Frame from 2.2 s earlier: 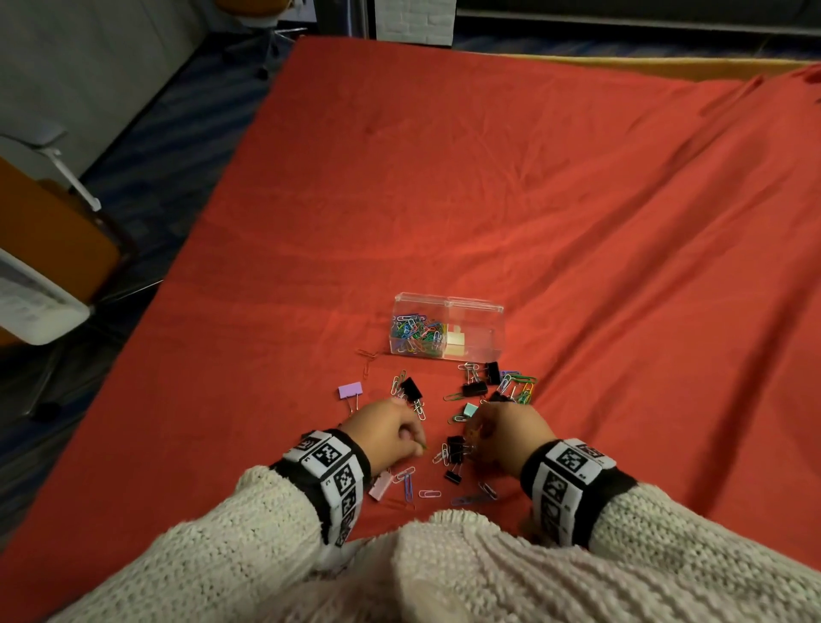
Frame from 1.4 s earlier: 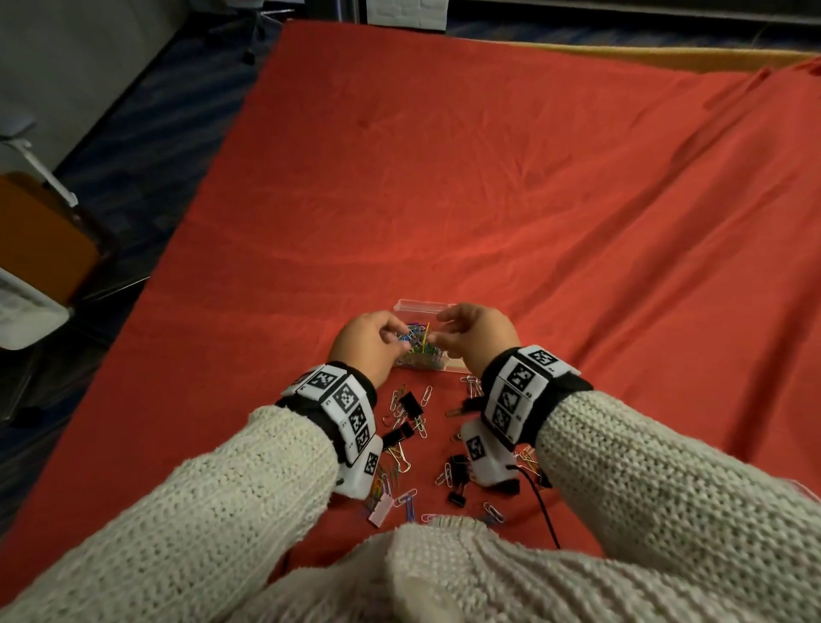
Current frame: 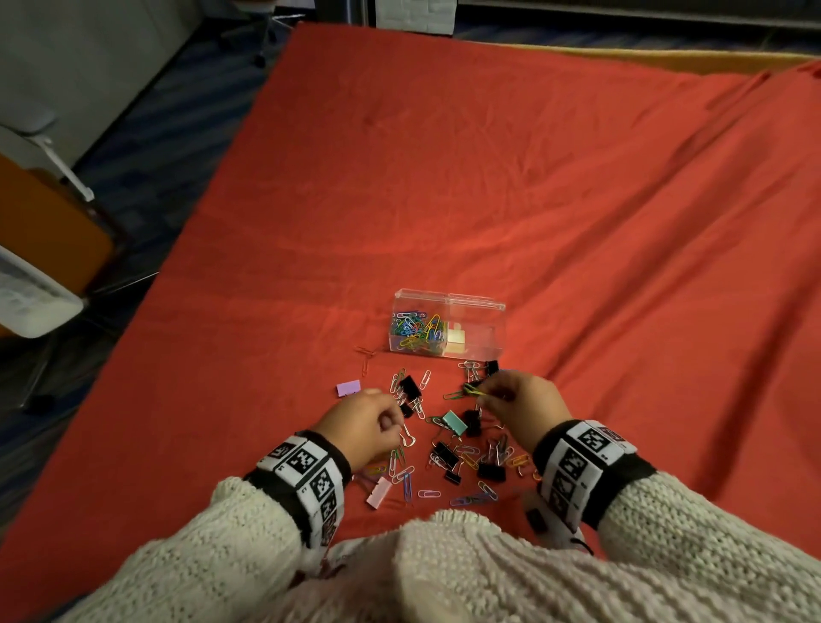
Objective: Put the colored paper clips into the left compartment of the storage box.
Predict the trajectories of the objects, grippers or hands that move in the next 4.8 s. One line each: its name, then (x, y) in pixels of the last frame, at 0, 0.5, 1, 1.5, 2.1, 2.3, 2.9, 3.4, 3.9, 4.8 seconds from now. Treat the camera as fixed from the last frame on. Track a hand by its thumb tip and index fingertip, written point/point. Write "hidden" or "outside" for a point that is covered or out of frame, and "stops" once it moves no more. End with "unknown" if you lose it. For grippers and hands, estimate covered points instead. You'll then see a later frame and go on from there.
black binder clip: (397, 414) (397, 414) (397, 414) (397, 414) (397, 414) (397, 414) (397, 414) (405, 418) stops
yellow-green paper clip: (473, 390) (430, 313) hidden hidden hidden hidden hidden hidden hidden hidden
blue paper clip: (407, 488) (407, 488) (407, 488) (407, 488) (407, 488) (407, 488) (407, 488) (407, 488) (408, 442) (410, 357)
yellow paper clip: hidden hidden hidden hidden hidden hidden (497, 405) hidden hidden (451, 363)
left hand: (394, 429)/(400, 428) (414, 315)/(417, 308) (370, 447)/(385, 430) (378, 459)/(383, 452) (384, 451)/(392, 445) (398, 403)/(401, 396) (414, 350)/(411, 345) (415, 471)/(414, 441) (388, 449)/(405, 445) (401, 372)/(411, 358)
right hand: (480, 397)/(480, 393) (429, 319)/(436, 317) (519, 350)/(512, 347) (511, 421)/(510, 407) (493, 421)/(494, 416) (480, 392)/(486, 391) (461, 344)/(460, 341) (507, 436)/(479, 412) (506, 449)/(503, 440) (456, 370)/(455, 365)

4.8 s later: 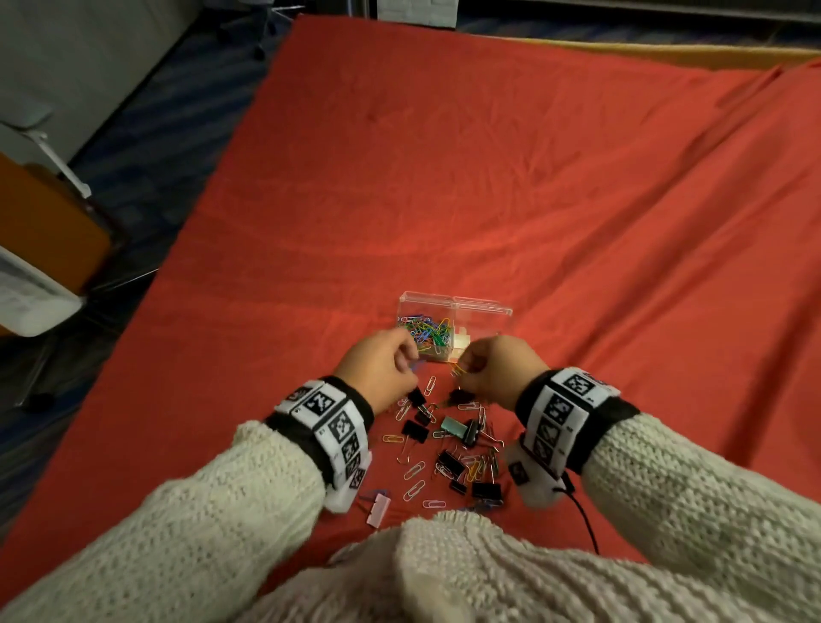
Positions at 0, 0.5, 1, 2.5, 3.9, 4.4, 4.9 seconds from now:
left hand: (407, 380)/(416, 366) (407, 339)/(414, 332) (428, 492)/(429, 459) (420, 488)/(430, 486) (362, 356)/(365, 346) (381, 388)/(385, 375) (389, 406)/(395, 402)
right hand: (463, 379)/(462, 373) (439, 340)/(438, 320) (522, 452)/(514, 439) (469, 464)/(464, 453) (442, 389)/(425, 372) (449, 410)/(440, 406) (456, 438)/(464, 427)

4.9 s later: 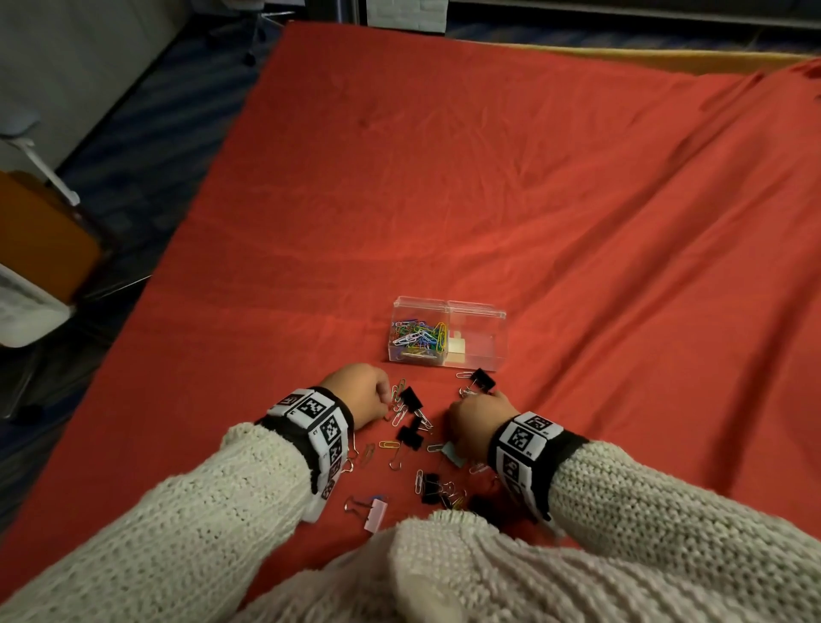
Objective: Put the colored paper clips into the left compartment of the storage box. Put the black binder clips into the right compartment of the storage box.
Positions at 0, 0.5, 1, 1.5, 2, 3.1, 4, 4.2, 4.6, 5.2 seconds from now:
purple binder clip: hidden hidden hidden hidden hidden hidden (354, 458) (353, 458) (350, 445) (347, 426)
mint green binder clip: (453, 453) (453, 453) (453, 453) (453, 453) (453, 453) (453, 453) hidden hidden hidden (472, 435)
black binder clip: (409, 399) (409, 399) (409, 395) hidden hidden hidden (461, 385) stops
black binder clip: (409, 438) (409, 438) (409, 438) (409, 438) (409, 438) (409, 438) (442, 463) (447, 437) (450, 429) (450, 429)
left hand: (385, 411)/(391, 407) (411, 329)/(412, 324) (367, 399)/(415, 379) (386, 419)/(391, 391) (380, 424)/(395, 397) (392, 403)/(402, 399) (348, 484)/(362, 449) (347, 461)/(362, 451) (372, 457)/(373, 438) (372, 466)/(381, 450)
right hand: (452, 442)/(460, 431) (440, 322)/(433, 316) (435, 411)/(406, 406) (423, 432)/(398, 400) (455, 395)/(443, 379) (422, 396)/(426, 393) (447, 474)/(424, 448) (462, 436)/(439, 424) (459, 496)/(452, 464) (464, 508)/(462, 454)

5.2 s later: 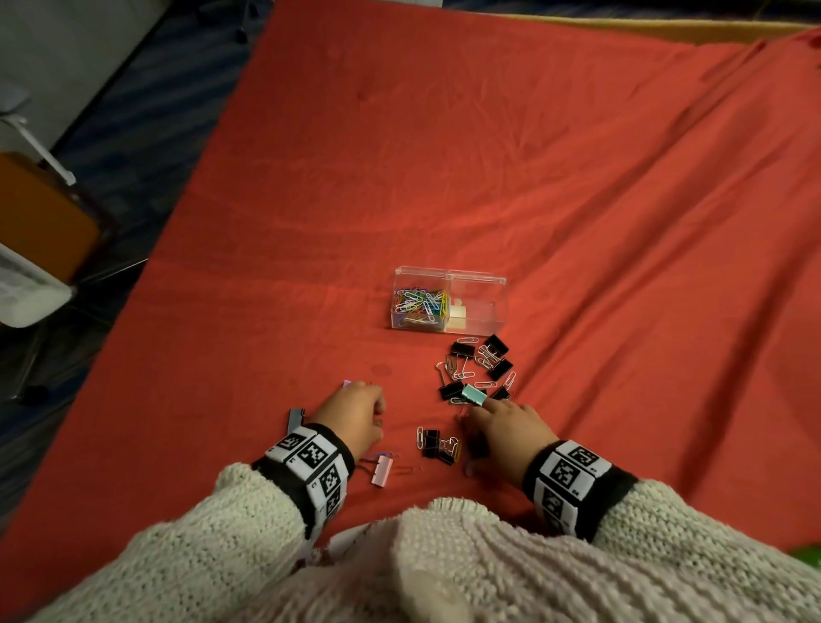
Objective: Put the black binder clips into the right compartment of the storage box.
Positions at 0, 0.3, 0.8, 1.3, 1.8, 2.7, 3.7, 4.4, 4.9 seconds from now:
purple binder clip: (348, 383) (348, 383) (348, 383) (348, 383) (348, 383) hidden (475, 309) stops
mint green binder clip: (473, 394) (472, 395) (472, 395) (472, 395) (472, 395) (503, 306) (493, 315) stops
black binder clip: (462, 349) (462, 349) (462, 349) (462, 349) (462, 349) (462, 349) (462, 349) (449, 368) (458, 299)
black binder clip: (500, 369) (500, 369) (500, 369) (500, 369) (500, 369) (500, 369) (500, 369) (506, 369) (502, 306)
left hand: (377, 426)/(385, 411) (369, 427)/(387, 421) (393, 360)/(403, 350) (415, 290)/(421, 273) (351, 405)/(369, 375) (378, 410)/(379, 403) (463, 313)/(467, 305) (444, 375)/(450, 357) (467, 304)/(460, 278)
right hand: (466, 463)/(464, 414) (468, 452)/(469, 438) (457, 371)/(456, 369) (424, 289)/(430, 279) (470, 386)/(439, 380) (493, 307)/(498, 305) (509, 292)/(508, 299) (496, 380)/(505, 355) (487, 311)/(509, 301)

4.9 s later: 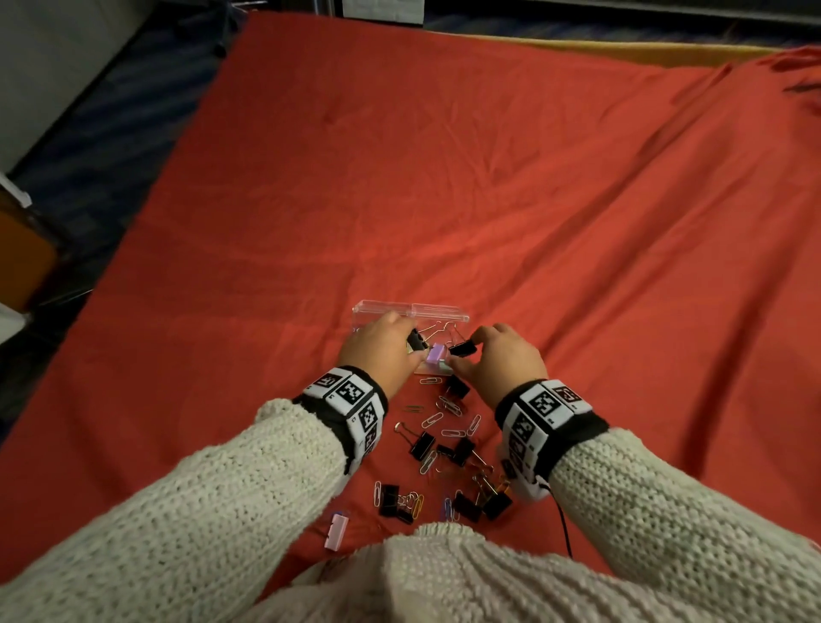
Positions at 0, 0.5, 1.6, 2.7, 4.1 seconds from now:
black binder clip: (463, 348) (433, 348) hidden hidden hidden
black binder clip: (457, 387) hidden (470, 366) (433, 363) hidden
black binder clip: (422, 446) (422, 446) (432, 346) hidden hidden
black binder clip: (389, 500) (389, 500) (389, 500) (389, 500) (393, 466)
black binder clip: (462, 451) (462, 451) (462, 451) (462, 451) (461, 432)
left hand: (425, 348)/(419, 318) (433, 392)/(434, 378) (428, 351)/(444, 333) (407, 363)/(417, 357) (398, 486)/(416, 448)
right hand: (446, 354)/(472, 341) (451, 374)/(458, 373) (467, 374)/(468, 350) (436, 382)/(436, 347) (456, 448)/(446, 408)

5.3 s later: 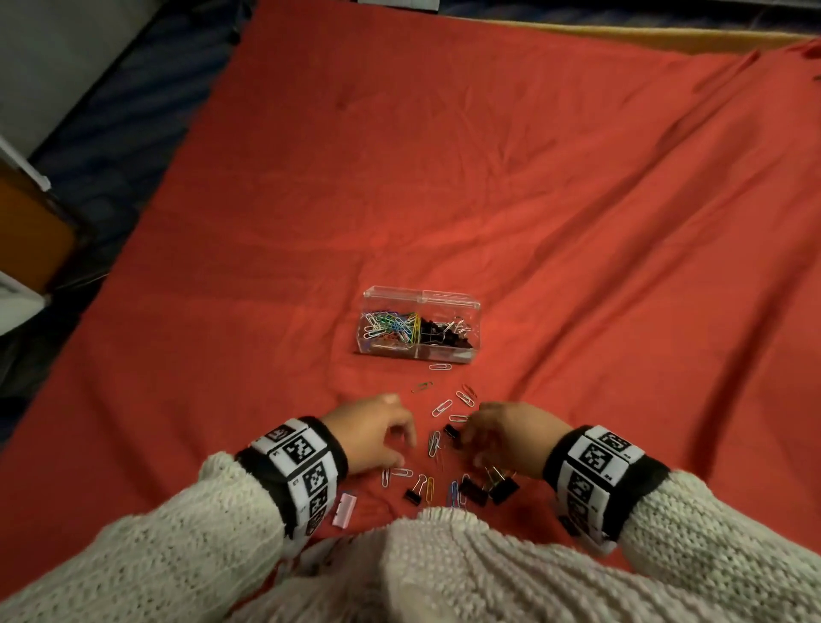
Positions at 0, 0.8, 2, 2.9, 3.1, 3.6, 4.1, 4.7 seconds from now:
pink binder clip: (344, 510) (371, 434) (441, 325) (441, 325) (441, 325) (441, 325) hidden hidden
black binder clip: (473, 492) (473, 492) (473, 492) (474, 475) (475, 465) (471, 370) hidden hidden
black binder clip: (503, 489) (492, 445) (466, 327) stops
black binder clip: hidden hidden hidden (291, 461) (324, 457) (417, 325) hidden hidden
left hand: (406, 457)/(415, 438) (388, 454)/(385, 438) (385, 357)/(398, 353) (298, 487)/(312, 451) (329, 477)/(341, 450) (423, 342)/(429, 313) (433, 322)/(443, 305) (296, 425)/(312, 399)
right hand: (476, 459)/(462, 435) (491, 462)/(484, 436) (466, 399)/(454, 386) (472, 488)/(455, 465) (474, 468)/(460, 459) (471, 383)/(463, 362) (467, 342)/(457, 338) (453, 437)/(431, 424)

